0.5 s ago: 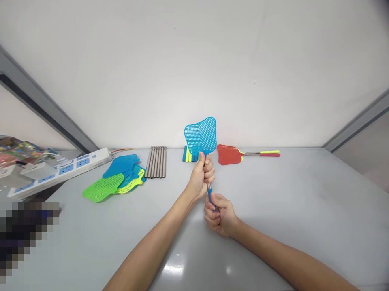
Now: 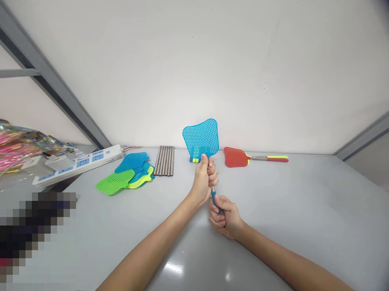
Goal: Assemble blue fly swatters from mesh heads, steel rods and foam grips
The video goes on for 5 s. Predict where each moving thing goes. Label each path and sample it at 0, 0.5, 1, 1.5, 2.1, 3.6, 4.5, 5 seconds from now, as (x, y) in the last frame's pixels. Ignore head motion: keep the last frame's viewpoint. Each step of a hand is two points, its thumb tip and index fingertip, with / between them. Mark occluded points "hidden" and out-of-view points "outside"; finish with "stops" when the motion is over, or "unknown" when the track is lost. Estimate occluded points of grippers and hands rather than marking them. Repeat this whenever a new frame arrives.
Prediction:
blue fly swatter with steel rod and blue grip: (204, 150) (192, 154) (185, 159) (182, 162) (190, 168) (175, 163) (178, 162) (179, 162)
left hand: (208, 154)/(212, 167) (194, 158)/(204, 169) (192, 164)/(200, 171) (190, 167)/(196, 174) (197, 173)/(205, 178) (182, 165)/(193, 169) (185, 166)/(197, 168) (187, 167)/(195, 170)
right hand: (215, 193)/(218, 211) (211, 196)/(212, 213) (209, 199)/(209, 215) (209, 201)/(209, 215) (209, 201)/(210, 212) (208, 195)/(208, 209) (209, 194)/(211, 208) (208, 194)/(207, 206)

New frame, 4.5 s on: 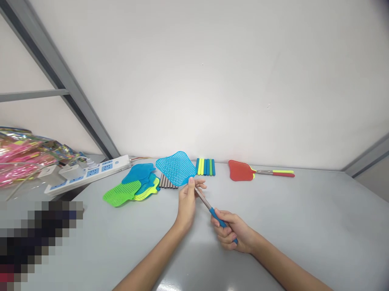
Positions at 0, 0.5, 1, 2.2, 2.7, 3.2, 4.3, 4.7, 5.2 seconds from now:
blue fly swatter with steel rod and blue grip: (186, 175) (188, 175) (189, 174) (203, 195) (208, 207) (207, 206) (206, 203) (201, 200) (202, 201)
left hand: (193, 180)/(205, 182) (195, 181)/(202, 184) (199, 183)/(205, 185) (217, 197)/(216, 200) (225, 205)/(224, 214) (222, 204)/(222, 213) (219, 198)/(217, 216) (216, 195)/(213, 211) (216, 196)/(212, 213)
right hand: (216, 210)/(219, 225) (216, 209)/(215, 223) (220, 206)/(212, 215) (230, 199)/(226, 198) (227, 202)/(228, 213) (224, 203)/(228, 219) (223, 201)/(230, 214) (226, 200)/(236, 211) (230, 200)/(239, 212)

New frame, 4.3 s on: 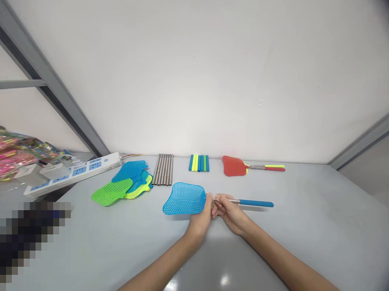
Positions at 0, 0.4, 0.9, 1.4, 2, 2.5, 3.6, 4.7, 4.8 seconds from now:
blue fly swatter with steel rod and blue grip: (199, 199) (194, 196) (195, 197) (196, 198) (192, 198) (188, 203) (185, 195) (180, 201) (178, 203)
left hand: (212, 193)/(210, 211) (208, 191)/(206, 207) (209, 191)/(205, 209) (211, 193)/(211, 207) (209, 193)/(212, 211) (213, 196)/(211, 219) (211, 190)/(204, 206) (217, 196)/(213, 212) (219, 198)/(215, 212)
right hand: (215, 197)/(222, 209) (219, 195)/(228, 205) (222, 195)/(231, 206) (223, 195)/(222, 209) (220, 196)/(220, 211) (217, 199)/(222, 218) (223, 195)/(230, 209) (221, 196)/(228, 212) (220, 197)/(227, 213)

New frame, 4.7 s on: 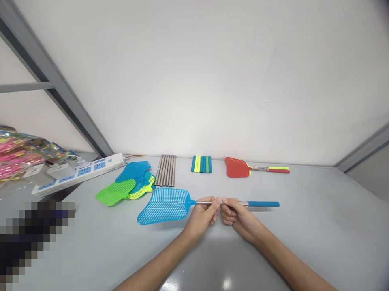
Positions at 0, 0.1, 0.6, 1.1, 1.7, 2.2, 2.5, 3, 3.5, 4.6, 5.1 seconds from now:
blue fly swatter with steel rod and blue grip: (183, 203) (181, 204) (179, 209) (180, 209) (181, 209) (180, 208) (181, 208) (181, 208) (182, 209) (175, 190) (173, 189)
left hand: (220, 198)/(216, 214) (222, 200)/(218, 215) (225, 206)/(223, 204) (223, 207)/(221, 207) (224, 205)/(221, 205) (224, 205)/(220, 206) (223, 205)/(217, 208) (225, 205)/(218, 210) (226, 208)/(218, 211) (214, 193)/(205, 197) (210, 191)/(203, 196)
right hand: (224, 198)/(231, 215) (223, 199)/(230, 216) (223, 200)/(231, 217) (224, 199)/(229, 216) (224, 199)/(230, 218) (224, 200)/(228, 217) (224, 200)/(229, 216) (223, 202)/(231, 218) (222, 204)/(234, 218) (230, 195)/(240, 206) (231, 194)/(240, 204)

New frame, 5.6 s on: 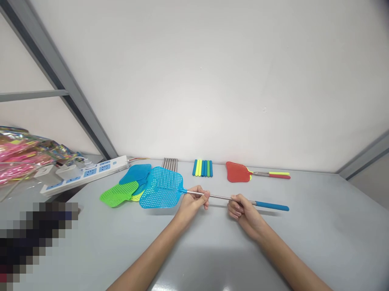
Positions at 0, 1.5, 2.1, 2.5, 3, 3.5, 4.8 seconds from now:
blue fly swatter with steel rod and blue grip: (176, 190) (157, 209) (157, 209) (158, 205) (162, 202) (163, 202) (161, 214)
left hand: (210, 192)/(204, 199) (222, 206)/(221, 225) (221, 207)/(211, 224) (219, 205)/(208, 222) (219, 202)/(210, 218) (218, 202)/(210, 219) (223, 210)/(220, 219)
right hand: (233, 197)/(242, 209) (223, 205)/(234, 221) (223, 205)/(235, 220) (224, 205)/(233, 218) (224, 203)/(232, 213) (225, 203)/(233, 213) (225, 204)/(235, 217)

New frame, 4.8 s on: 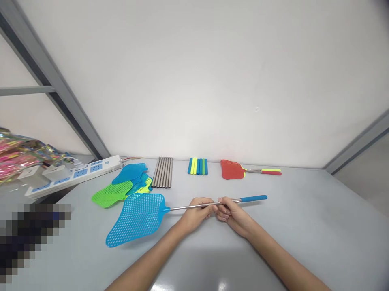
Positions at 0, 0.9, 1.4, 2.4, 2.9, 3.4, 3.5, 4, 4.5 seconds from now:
blue fly swatter with steel rod and blue grip: (156, 212) (156, 208) (153, 212) (154, 208) (154, 209) (156, 199) (154, 201) (154, 196) (158, 187)
left hand: (217, 206)/(215, 215) (218, 204)/(215, 216) (217, 206)/(219, 215) (216, 199)/(215, 215) (217, 199)/(220, 220) (213, 199)/(217, 219) (216, 203)/(218, 224) (215, 202)/(217, 221) (216, 203)/(212, 220)

